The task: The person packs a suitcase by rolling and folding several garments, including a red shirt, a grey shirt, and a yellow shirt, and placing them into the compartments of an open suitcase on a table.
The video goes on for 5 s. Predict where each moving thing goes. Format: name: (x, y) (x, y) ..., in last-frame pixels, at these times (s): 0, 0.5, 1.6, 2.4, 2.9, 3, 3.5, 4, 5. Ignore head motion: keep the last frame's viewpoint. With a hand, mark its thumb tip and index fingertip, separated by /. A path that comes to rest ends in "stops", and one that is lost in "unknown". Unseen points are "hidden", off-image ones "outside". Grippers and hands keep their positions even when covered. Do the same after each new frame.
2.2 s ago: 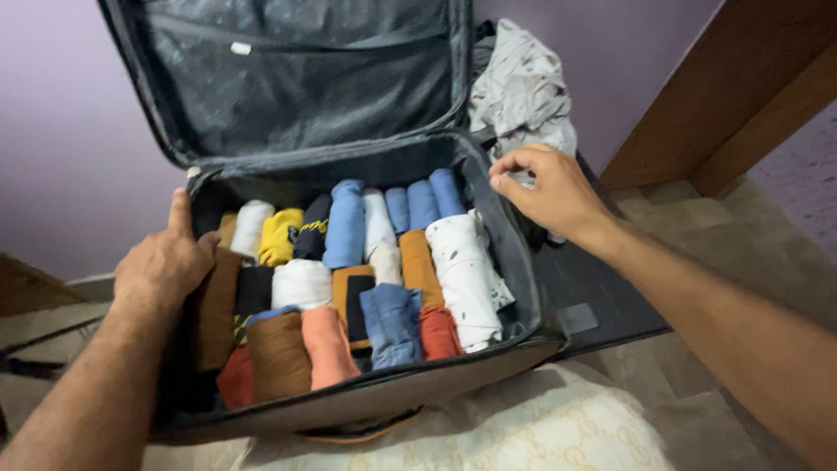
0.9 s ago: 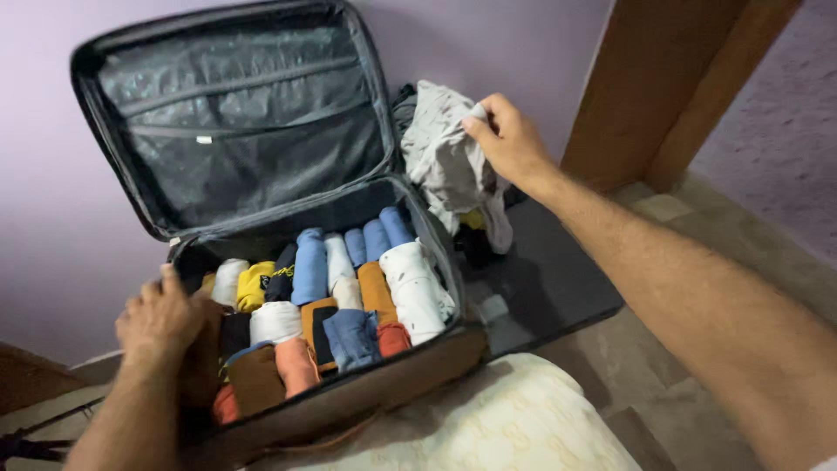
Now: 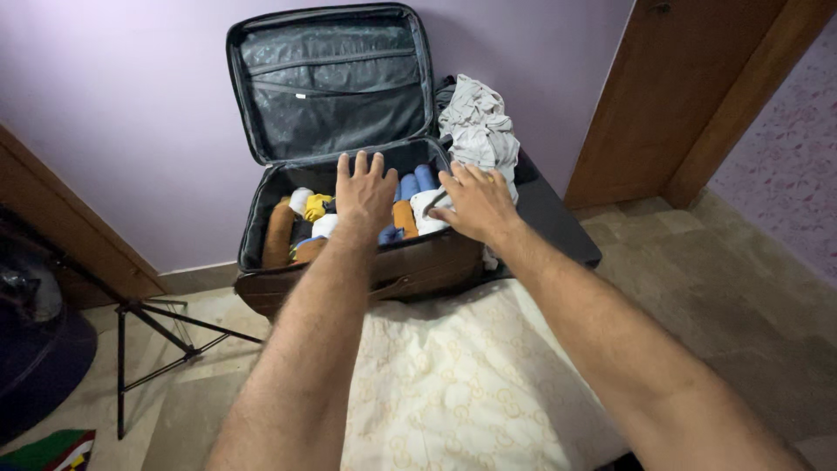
grey shirt with palm tree print: (471, 225) (469, 204) (483, 190) (439, 299) (446, 264) (455, 279) (430, 347) (448, 285) (453, 304)
left hand: (386, 198)/(390, 177) (323, 109)/(343, 117) (426, 185)/(413, 161) (383, 157)/(376, 140) (313, 216)/(301, 199) (297, 232)/(288, 224) (286, 258)/(299, 259) (393, 242)/(388, 242) (459, 329)/(480, 304)
right hand: (431, 215)/(443, 176) (550, 110)/(511, 111) (499, 155)/(492, 165) (537, 269)/(534, 229) (597, 233)/(580, 237) (595, 247)/(583, 260) (601, 249)/(572, 250) (522, 253)/(512, 247) (485, 324)/(477, 283)

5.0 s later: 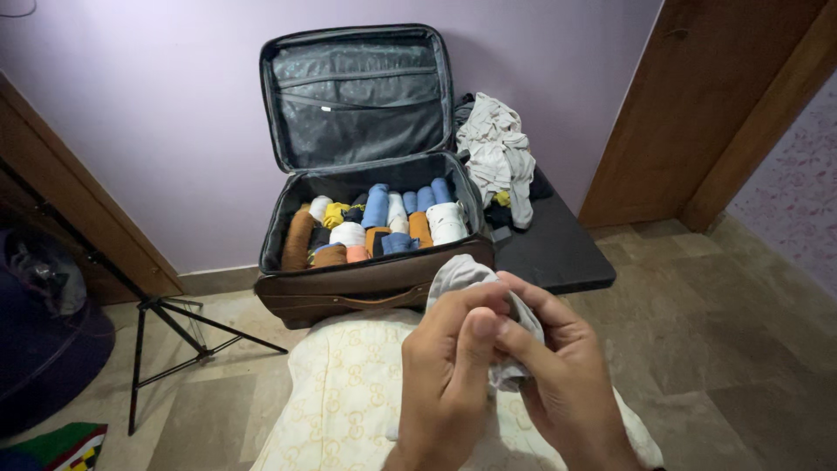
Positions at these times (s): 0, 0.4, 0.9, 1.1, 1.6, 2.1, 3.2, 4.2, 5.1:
grey shirt with palm tree print: (481, 294) (496, 364) (480, 319) (475, 291) (505, 249) (510, 248) (536, 249) (592, 167) (561, 248)
left hand: (488, 315)/(505, 296) (479, 365)/(483, 266) (449, 282)/(461, 259) (445, 240)/(450, 218) (458, 162)/(464, 168) (496, 183)/(492, 195) (564, 139)/(541, 144) (569, 191)/(578, 168) (551, 276)/(543, 262)
right hand: (508, 319)/(501, 283) (524, 342)/(507, 319) (514, 325)/(512, 291) (533, 296)/(520, 280) (562, 182)/(542, 174) (575, 173)/(555, 171) (553, 209)/(552, 195) (606, 186)/(609, 168) (577, 278)/(584, 264)

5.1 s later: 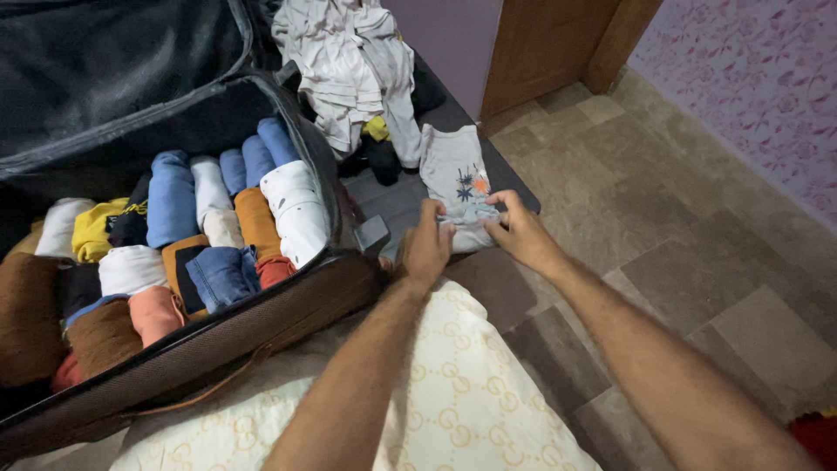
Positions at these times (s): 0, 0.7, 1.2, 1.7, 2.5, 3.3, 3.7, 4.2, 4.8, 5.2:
grey shirt with palm tree print: (458, 187) (450, 183) (454, 189) (451, 189) (454, 194) (453, 198) (456, 209) stops
left hand: (451, 229)/(439, 212) (454, 256)/(461, 227) (455, 230)/(453, 220) (454, 221)/(448, 207) (456, 216)/(446, 207) (452, 231)/(447, 208) (447, 219)/(447, 216) (455, 241)/(449, 213) (454, 231)/(445, 210) (451, 226)/(443, 208)
right hand: (484, 224)/(490, 201) (479, 245)/(466, 224) (473, 233)/(472, 218) (467, 243)/(461, 218) (466, 250)/(460, 215) (463, 253)/(457, 215) (467, 245)/(450, 222) (462, 260)/(457, 220) (463, 262)/(460, 222) (459, 254)/(457, 216)

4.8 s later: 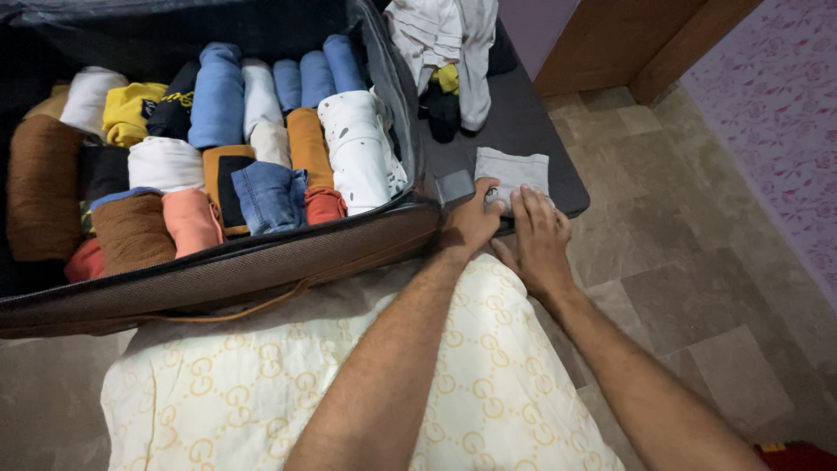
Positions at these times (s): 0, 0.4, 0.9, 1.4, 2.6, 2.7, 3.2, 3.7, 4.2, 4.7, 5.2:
grey shirt with palm tree print: (510, 181) (510, 180) (510, 178) (509, 177) (506, 182) (506, 183) (496, 182) (497, 174) (518, 151) (574, 160) (549, 184)
open brown suitcase: (213, 133) (213, 133) (213, 133) (213, 133) (213, 133) (213, 133) (213, 133) (213, 133) (213, 133) (213, 133) (179, 112)
left hand: (500, 204)/(494, 180) (496, 198)/(491, 178) (500, 200)/(494, 178) (499, 196)/(494, 175) (494, 183)/(490, 179) (494, 181)/(488, 177) (489, 184)/(478, 166) (490, 179)/(480, 195) (529, 158)/(502, 151) (595, 174)/(545, 152) (403, 173)/(368, 183)
right hand: (505, 237)/(515, 195) (502, 229)/(513, 189) (503, 213)/(506, 184) (507, 203)/(503, 184) (506, 217)/(513, 186) (503, 222)/(511, 189) (508, 183)/(508, 174) (501, 203)/(512, 172) (526, 182)/(524, 175) (591, 184)/(573, 164) (596, 174)/(536, 161)

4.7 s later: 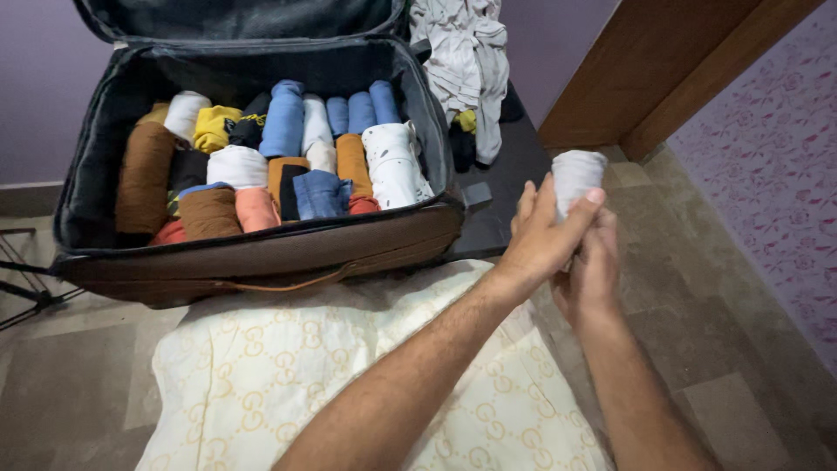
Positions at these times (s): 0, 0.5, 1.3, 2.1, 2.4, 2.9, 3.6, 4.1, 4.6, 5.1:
grey shirt with palm tree print: (577, 190) (555, 201) (421, 89) (432, 92) (439, 93) (428, 90) (423, 92) (405, 98) (395, 98) (375, 78)
open brown suitcase: (268, 141) (260, 141) (280, 144) (288, 170) (285, 174) (287, 172) (289, 153) (284, 135) stops
left hand: (593, 198)/(554, 184) (449, 187)/(421, 194) (453, 241)/(414, 193) (371, 267)/(372, 267) (395, 246)/(388, 250) (431, 243)/(413, 238) (434, 247)/(408, 237) (434, 247)/(409, 233) (432, 247)/(409, 235) (426, 251)/(403, 239)
right hand: (590, 207)/(577, 194) (593, 194)/(548, 185) (430, 97)/(458, 65) (440, 99)/(462, 74) (449, 107)/(469, 80) (434, 103)/(457, 79) (431, 101)/(454, 75) (417, 102)/(436, 77) (399, 95)/(425, 67) (379, 103)/(379, 78)

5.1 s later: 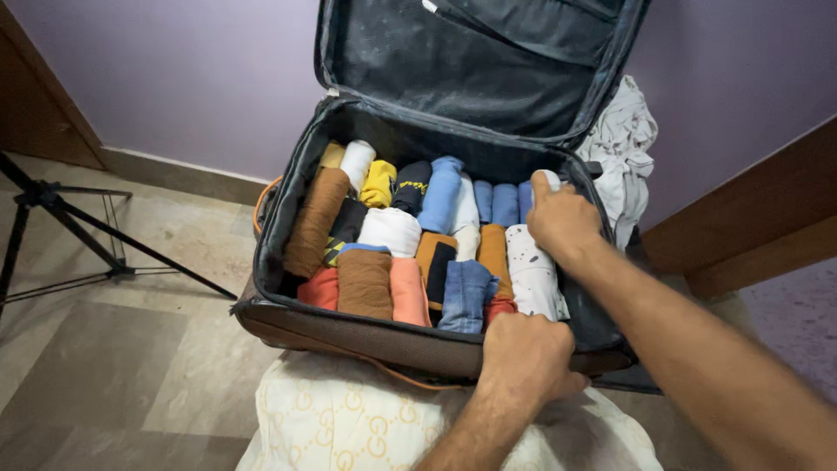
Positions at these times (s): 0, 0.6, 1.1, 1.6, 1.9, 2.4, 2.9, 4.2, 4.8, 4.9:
grey shirt with palm tree print: (548, 183) (547, 177) (563, 192) stops
open brown suitcase: (434, 199) (440, 194) (466, 191) (453, 184) (445, 197) (462, 192) (467, 191) (457, 190) stops
plain light grey garment: hidden hidden (641, 223) (641, 223) (641, 223) (641, 223) (624, 211) (624, 358) (635, 359) (667, 361)
left hand: (576, 384)/(550, 359) (582, 382)/(550, 359) (589, 382)/(547, 348) (623, 361)/(566, 324) (659, 257)/(637, 223) (627, 242)/(617, 235) (622, 240)/(607, 235) (610, 234)/(601, 231) (611, 237)/(601, 234) (629, 247)/(604, 235)
right hand: (539, 203)/(544, 180) (528, 207)/(542, 185) (547, 256)/(562, 220) (560, 239)/(606, 226) (562, 228)/(591, 218) (619, 275)/(598, 264) (592, 226)/(622, 224) (629, 361)/(654, 355) (648, 355)/(647, 354) (679, 339)/(677, 336)

